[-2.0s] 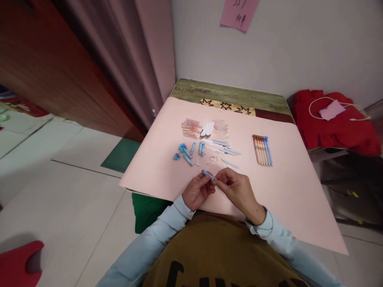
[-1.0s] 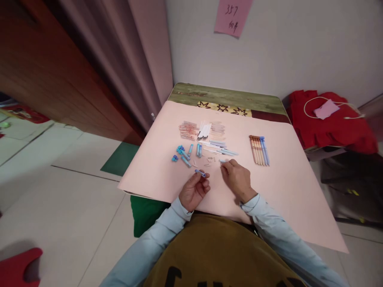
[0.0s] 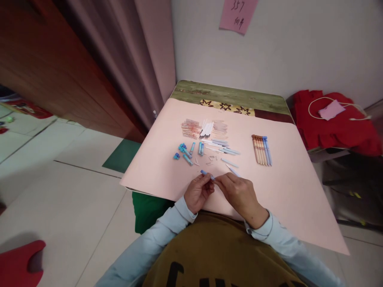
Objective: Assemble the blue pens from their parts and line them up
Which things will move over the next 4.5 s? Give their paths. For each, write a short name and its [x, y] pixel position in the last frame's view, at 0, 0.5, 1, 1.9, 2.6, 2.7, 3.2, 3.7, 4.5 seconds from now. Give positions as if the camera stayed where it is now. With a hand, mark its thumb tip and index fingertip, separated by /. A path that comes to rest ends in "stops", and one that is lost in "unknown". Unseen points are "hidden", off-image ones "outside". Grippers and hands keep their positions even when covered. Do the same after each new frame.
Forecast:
blue upper pen barrel: [207, 175] [200, 168] [203, 169] [208, 165] [211, 166] [211, 166] [211, 165] [213, 166] [213, 168]
pale blue lower pen barrel: [232, 171] [232, 169] [232, 172] [232, 176] [227, 174] [227, 174] [228, 176] stops
left hand: [212, 175]/[211, 178] [202, 168]/[202, 170] [204, 169]/[206, 170] [214, 164]/[213, 166] [218, 167]/[216, 167] [217, 167]/[215, 167] [219, 168]/[215, 168] [219, 168]/[216, 169] [219, 171]/[217, 171]
right hand: [217, 180]/[218, 182] [233, 173]/[233, 171] [234, 177]/[233, 174] [225, 174]/[226, 172] [227, 174]/[224, 178] [226, 175]/[223, 177] [228, 176]/[224, 185] [229, 178]/[225, 187] [224, 183]/[225, 182]

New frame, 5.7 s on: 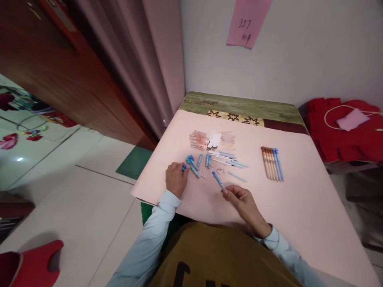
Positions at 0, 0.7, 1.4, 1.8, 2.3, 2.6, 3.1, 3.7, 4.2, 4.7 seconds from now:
blue upper pen barrel: [217, 178] [219, 180] [217, 184] [214, 183] [216, 185] [217, 187] [218, 185] [275, 160] [281, 157] [278, 156]
pale blue lower pen barrel: [224, 189] [227, 192] [224, 194] [223, 197] [224, 198] [223, 199] [225, 201] [275, 179] [283, 172] [279, 171]
small blue pen topper: [184, 168] [198, 166] [209, 176] [210, 176] [213, 178] [214, 180] [217, 178] [276, 150] stops
left hand: [188, 169]/[186, 165] [203, 169]/[198, 165] [208, 174]/[206, 173] [209, 173]/[207, 173] [213, 176]/[209, 174] [215, 177]/[211, 176] [217, 175]/[215, 175] [206, 181]/[208, 179] [207, 183]/[209, 184] [208, 183]/[209, 184]
right hand: [225, 191]/[223, 196] [228, 195]/[225, 197] [227, 199]/[223, 199] [226, 201]/[222, 202] [226, 201]/[222, 202] [225, 201]/[222, 203] [226, 200]/[224, 200] [279, 177]/[276, 174] [288, 164]/[285, 166] [286, 164]/[283, 165]

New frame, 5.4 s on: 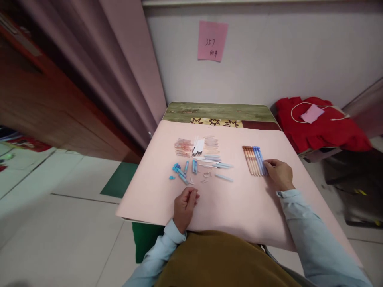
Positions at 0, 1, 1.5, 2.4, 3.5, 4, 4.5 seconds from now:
light blue upper pen barrel: [196, 167] [196, 167] [195, 166] [214, 184] [191, 189] [196, 197] [196, 196]
left hand: [196, 192]/[198, 193] [193, 187]/[191, 181] [197, 177]/[197, 163] [217, 194]/[208, 178] [191, 188]/[193, 187] [197, 197]/[197, 196] [194, 195]/[196, 195]
right hand: [265, 162]/[265, 163] [218, 187]/[216, 186] [219, 186]/[217, 186] [217, 190]/[215, 189] [216, 189]/[215, 189] [215, 182]/[213, 181] [209, 182]/[207, 181]

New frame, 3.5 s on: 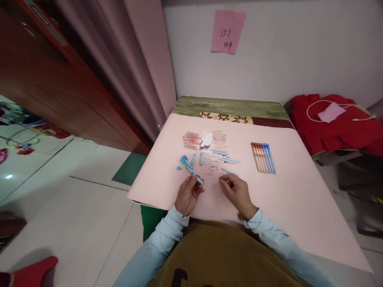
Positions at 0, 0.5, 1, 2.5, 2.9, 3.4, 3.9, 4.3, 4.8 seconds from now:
light blue upper pen barrel: [197, 179] [202, 186] [201, 186] [192, 181] [196, 182] stops
left hand: [198, 177]/[199, 177] [203, 186]/[203, 185] [200, 184]/[202, 184] [192, 180]/[194, 179] [195, 182]/[198, 179] stops
right hand: [221, 181]/[221, 181] [221, 174]/[219, 174] [214, 174]/[213, 174] [205, 189]/[208, 189] [221, 170]/[220, 169] [219, 168]/[220, 167] [218, 168]/[219, 168] [221, 167]/[221, 167] [205, 188]/[205, 187]

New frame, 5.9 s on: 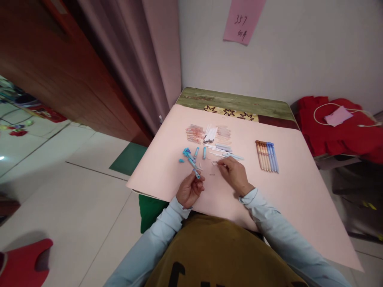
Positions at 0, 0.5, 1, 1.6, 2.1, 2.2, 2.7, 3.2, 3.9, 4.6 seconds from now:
right hand: [222, 165]/[218, 164] [224, 164]/[223, 164] [225, 164]/[223, 163] [218, 170]/[218, 171] [220, 165]/[220, 164] [220, 165]/[219, 165] [210, 158]/[210, 159] [217, 162]/[216, 163] [231, 162]/[228, 163] [220, 167]/[219, 166]

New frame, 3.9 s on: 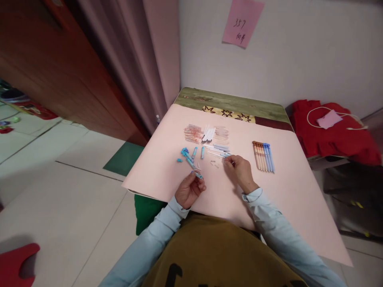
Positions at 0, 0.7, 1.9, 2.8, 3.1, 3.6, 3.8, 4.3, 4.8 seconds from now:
light blue upper pen barrel: [198, 175] [199, 173] [200, 178] [205, 177] [206, 177] [205, 174] [205, 171] [201, 170] [201, 170]
pale blue lower pen barrel: hidden hidden [234, 165] [234, 165] [234, 165] [234, 165] [234, 165] [234, 165] [236, 177]
white pen refill: hidden hidden hidden hidden hidden hidden [221, 151] [217, 179] [218, 179]
left hand: [196, 173]/[199, 173] [197, 173]/[200, 176] [199, 175]/[202, 178] [206, 177]/[208, 176] [206, 178]/[209, 176] [206, 174]/[209, 173] [207, 171]/[210, 170] [202, 171]/[205, 168] [201, 172]/[205, 167]
right hand: [229, 162]/[226, 163] [218, 167]/[218, 166] [211, 186]/[210, 187] [241, 166]/[239, 166] [224, 158]/[223, 159] [221, 154]/[221, 155] [227, 155]/[226, 155] [235, 171]/[234, 170] [243, 183]/[241, 181]

